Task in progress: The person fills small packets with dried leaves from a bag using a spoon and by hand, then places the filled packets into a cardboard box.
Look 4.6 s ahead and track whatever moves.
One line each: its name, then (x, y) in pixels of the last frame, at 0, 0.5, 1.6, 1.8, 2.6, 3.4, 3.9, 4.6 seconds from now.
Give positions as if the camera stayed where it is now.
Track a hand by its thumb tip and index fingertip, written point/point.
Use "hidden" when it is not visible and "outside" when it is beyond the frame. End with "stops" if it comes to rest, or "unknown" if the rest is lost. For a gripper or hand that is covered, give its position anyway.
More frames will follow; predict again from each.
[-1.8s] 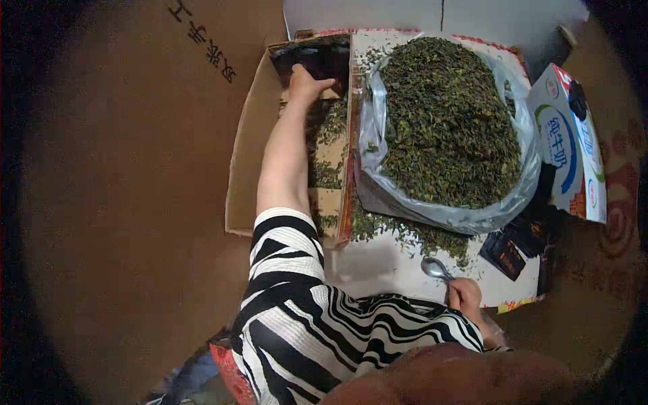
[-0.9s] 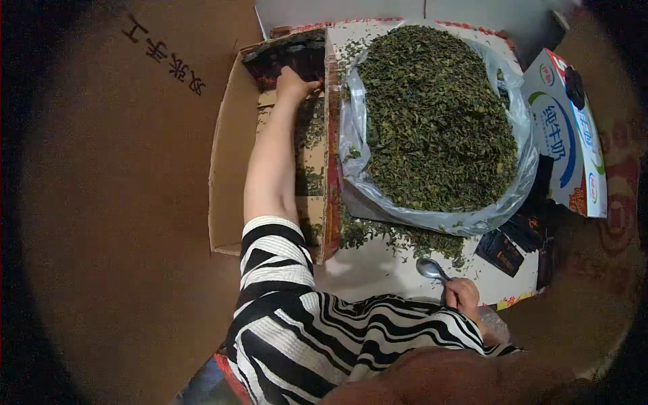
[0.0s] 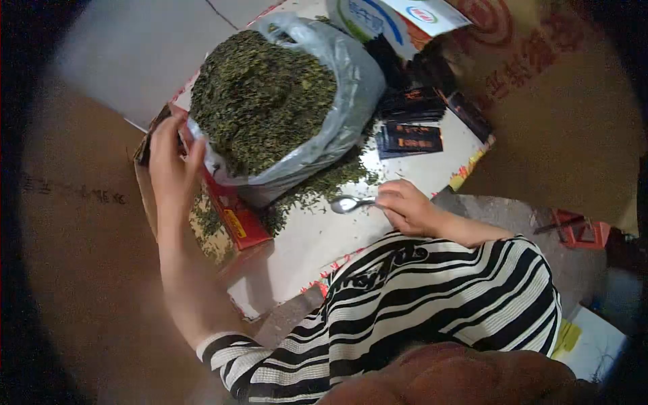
metal spoon: (354, 204) hidden (340, 198) (340, 198) (333, 182) (289, 141) (297, 144) (298, 180)
small black foil packet: (470, 116) (458, 107) (342, 216) (334, 224) (315, 216) (304, 194) (295, 186) (306, 187)
left hand: (198, 138)/(182, 113) (374, 233)/(391, 207) (360, 240)/(340, 197) (354, 240)/(328, 203) (332, 226)/(302, 201) (322, 211)/(285, 189) (313, 202)/(277, 180) (316, 202)/(285, 181)
right hand: (390, 207)/(381, 202) (465, 120)/(472, 102) (359, 241)/(346, 195) (363, 228)/(347, 196) (366, 175)/(363, 172) (303, 129)/(300, 125) (320, 133)/(315, 129) (332, 166)/(320, 171)

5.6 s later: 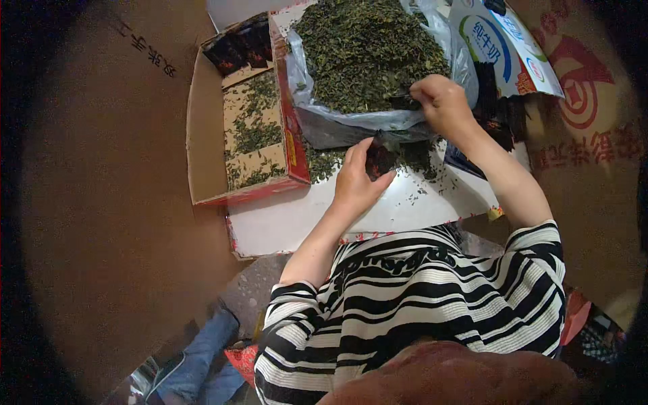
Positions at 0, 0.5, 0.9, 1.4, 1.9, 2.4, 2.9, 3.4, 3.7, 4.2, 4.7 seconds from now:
metal spoon: (404, 100) (421, 102) (415, 126) (409, 138) (400, 102) (414, 101) (415, 120) (414, 144) (405, 147) (403, 150) (419, 186)
small black foil packet: (381, 157) (382, 145) (386, 148) (389, 153) (383, 159) (381, 153) (389, 153) (389, 158) (388, 159) (387, 157) (282, 68)
left hand: (391, 174)/(367, 138) (392, 166)/(370, 130) (393, 167)/(371, 131) (394, 172)/(373, 136) (390, 174)/(371, 141) (391, 171)/(370, 135) (399, 170)/(377, 135) (397, 174)/(377, 140) (393, 174)/(377, 142) (391, 174)/(373, 142) (316, 94)/(269, 63)
right hand: (423, 94)/(417, 89) (444, 104)/(441, 97) (450, 132)/(440, 125) (434, 170)/(425, 157) (426, 108)/(417, 100) (432, 102)/(431, 96) (446, 140)/(441, 132) (445, 168)/(441, 154) (430, 175)/(429, 166) (438, 179)/(433, 166) (448, 193)/(445, 191)

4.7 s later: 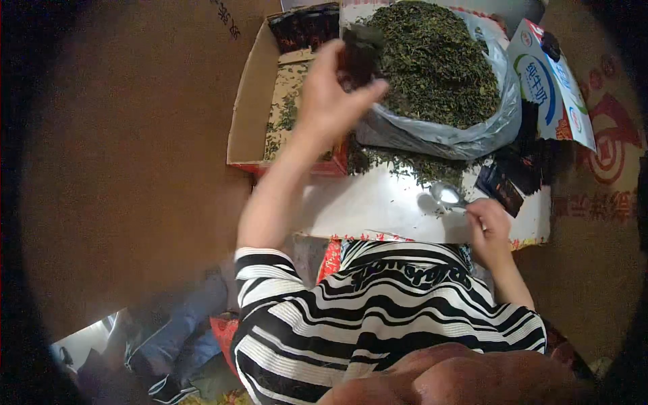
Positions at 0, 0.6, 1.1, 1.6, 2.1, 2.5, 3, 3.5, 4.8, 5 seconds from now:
metal spoon: (452, 198) (442, 195) (442, 193) (449, 196) (459, 203) (459, 203) (454, 201) (449, 199) (448, 120) (462, 120)
small black foil packet: (359, 58) (293, 33) (298, 29) (293, 29) (288, 33) stops
small black foil packet: (502, 189) (502, 189) (502, 189) (502, 189) (502, 189) (501, 185) (457, 201) (394, 180) (401, 150) (418, 152)
left hand: (385, 89)/(346, 49) (308, 43)/(281, 34) (313, 40)/(288, 32) (295, 40)/(278, 27) (381, 69)/(373, 35) (457, 218)/(464, 194) (470, 223)/(467, 177) (413, 194)/(403, 158) (420, 170)/(400, 130) (427, 175)/(410, 134)
right hand: (475, 213)/(473, 210) (457, 213)/(458, 208) (457, 213)/(456, 207) (457, 219)/(457, 211) (500, 205)/(512, 189) (501, 202)/(518, 180) (458, 225)/(473, 185) (459, 220)/(464, 193) (460, 121)/(460, 117) (474, 123)/(473, 119)

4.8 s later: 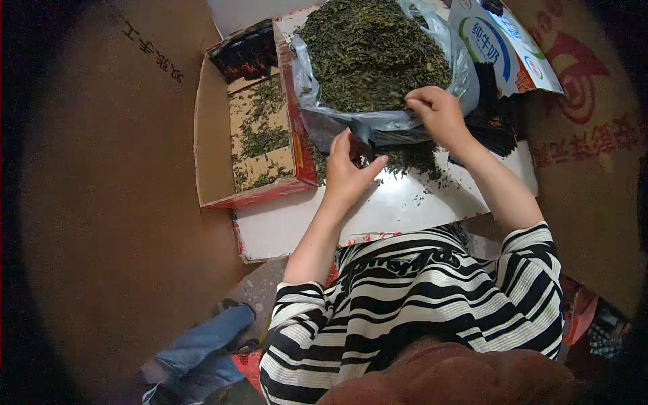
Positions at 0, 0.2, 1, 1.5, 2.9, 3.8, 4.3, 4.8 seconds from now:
metal spoon: (398, 103) (412, 100) (411, 117) (401, 127) (410, 102) (405, 125) (401, 128) (402, 105)
small black foil packet: (360, 146) (378, 144) (382, 143) (391, 150) (381, 150) (384, 154) (380, 163) (382, 164)
left hand: (383, 160)/(353, 128) (392, 164)/(364, 128) (390, 166)/(368, 132) (393, 168)/(374, 135) (393, 167)/(366, 135) (392, 169)/(368, 136) (391, 173)/(368, 143) (394, 175)/(366, 144)
right hand: (411, 101)/(410, 97) (425, 99)/(424, 95) (436, 112)/(433, 108) (427, 127)/(418, 122) (428, 98)/(424, 95) (440, 139)/(422, 131) (435, 151)/(428, 145) (419, 102)/(413, 96)

